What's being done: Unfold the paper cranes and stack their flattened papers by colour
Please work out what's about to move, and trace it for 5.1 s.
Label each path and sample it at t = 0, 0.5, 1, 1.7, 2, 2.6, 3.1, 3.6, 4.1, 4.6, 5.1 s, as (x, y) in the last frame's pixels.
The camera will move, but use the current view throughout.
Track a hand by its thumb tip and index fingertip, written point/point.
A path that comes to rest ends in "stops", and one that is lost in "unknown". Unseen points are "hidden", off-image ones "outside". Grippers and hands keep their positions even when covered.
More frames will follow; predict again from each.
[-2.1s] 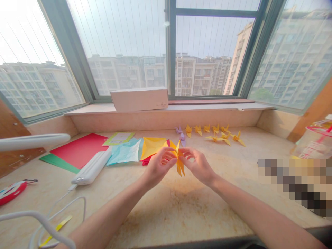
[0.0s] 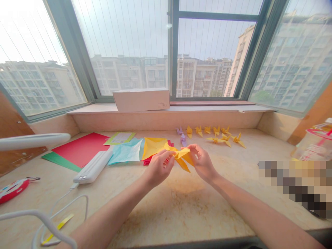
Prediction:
yellow origami crane paper: (181, 157) (177, 162) (168, 157) (173, 159) (169, 156) (166, 154) (165, 153) (170, 161) (171, 158) (174, 156) (171, 156)
left hand: (175, 159)/(178, 156) (177, 163)/(178, 161) (174, 156)/(173, 158) (180, 163)/(179, 155) (175, 156)/(176, 152) (173, 154)/(173, 149) (170, 151)/(168, 146) (175, 158)/(173, 154) (175, 155)/(173, 155) (179, 160)/(178, 157) (176, 155)/(176, 149)
right hand: (187, 150)/(186, 151) (184, 156)/(181, 154) (175, 184)/(174, 150) (182, 158)/(178, 152) (179, 162)/(177, 154) (180, 160)/(176, 154) (182, 157)/(178, 152) (182, 157)/(179, 158) (183, 155)/(180, 157) (182, 155)/(181, 156) (180, 158)/(176, 154)

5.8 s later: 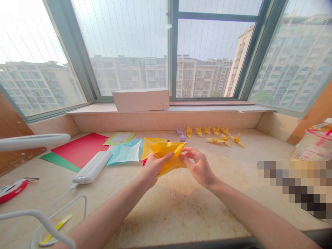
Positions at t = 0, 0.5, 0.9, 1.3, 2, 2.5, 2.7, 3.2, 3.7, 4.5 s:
yellow origami crane paper: (169, 154) (171, 157) (173, 157) (173, 159) (172, 156) (172, 156) (173, 156) (178, 158) (173, 155) (173, 157)
left hand: (174, 153)/(174, 149) (174, 153)/(174, 151) (179, 160)/(178, 154) (179, 161)/(177, 156) (177, 158)/(174, 154) (177, 156)/(175, 153) (177, 156)/(176, 154) (178, 159)/(180, 156) (170, 150)/(170, 151) (168, 149)/(168, 152)
right hand: (181, 156)/(179, 153) (181, 155)/(179, 157) (182, 154)/(180, 156) (181, 156)/(178, 156) (175, 160)/(181, 159) (178, 158)/(178, 161) (181, 155)/(178, 161) (186, 152)/(183, 159) (185, 149)/(180, 156) (189, 144)/(183, 148)

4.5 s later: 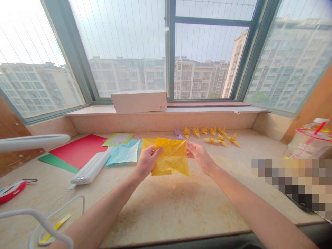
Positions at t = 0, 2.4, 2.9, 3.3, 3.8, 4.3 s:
yellow origami crane paper: (171, 156) (155, 152) (156, 150) (153, 149) stops
yellow origami crane: (232, 140) (232, 140) (232, 140) (232, 140) (235, 133) (172, 160)
left hand: (165, 149)/(166, 152) (154, 155)/(156, 155) (152, 151)/(155, 150) (158, 153)/(160, 155) (162, 156)/(164, 158) (170, 158)/(170, 156)

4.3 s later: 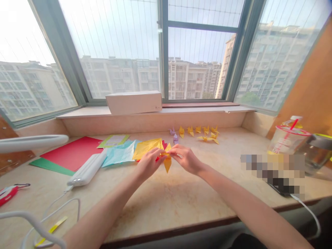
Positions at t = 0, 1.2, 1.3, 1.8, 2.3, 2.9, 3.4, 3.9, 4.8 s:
yellow origami crane: (168, 158) (168, 157) (168, 156) (172, 156) (171, 148) (174, 161) (174, 160) (175, 161) (174, 158)
left hand: (166, 157)/(166, 155) (171, 159)/(168, 161) (171, 158)/(169, 158) (171, 160)/(173, 156) (166, 151)/(169, 152) (172, 159)/(171, 163) (172, 160)/(172, 167) (172, 160)/(172, 162) (169, 155)/(168, 158)
right hand: (171, 155)/(166, 154) (179, 157)/(176, 157) (180, 155)/(177, 155) (181, 153)/(181, 142) (182, 156)/(181, 157) (181, 157)/(176, 154) (177, 157)/(176, 158) (178, 158)/(175, 156) (181, 162)/(178, 164)

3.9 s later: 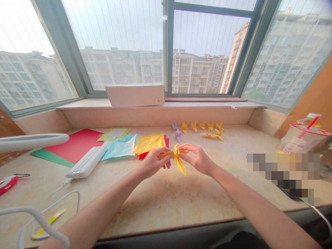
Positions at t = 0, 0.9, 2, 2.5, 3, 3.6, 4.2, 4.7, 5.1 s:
yellow origami crane: (177, 158) (176, 155) (177, 148) (177, 145) (176, 151) (176, 153) (175, 152) (175, 149) (175, 149)
right hand: (180, 154)/(177, 152) (183, 159)/(180, 161) (185, 146)/(180, 147) (184, 149)/(181, 150) (179, 163)/(172, 160) (178, 156)/(177, 149) (178, 158)/(175, 148) (181, 156)/(178, 149) (182, 151)/(182, 143)

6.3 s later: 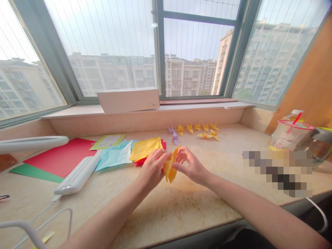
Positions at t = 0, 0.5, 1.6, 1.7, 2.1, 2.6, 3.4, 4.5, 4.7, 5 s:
yellow origami crane: (171, 165) (171, 163) (174, 166) (174, 166) (171, 164) (170, 160) (170, 157) (172, 149) stops
left hand: (168, 162)/(173, 157) (163, 161)/(171, 155) (166, 165)/(176, 158) (166, 165)/(176, 159) (167, 164)/(172, 157) (167, 156)/(172, 155) (167, 159)/(171, 158) (171, 156)/(170, 158) stops
right hand: (173, 165)/(177, 157) (178, 159)/(177, 155) (176, 159)/(178, 162) (177, 159)/(177, 160) (176, 161)/(173, 155) (178, 157)/(176, 158) (178, 159)/(176, 151) (179, 155)/(176, 157) (183, 150)/(180, 155) (187, 144)/(186, 153)

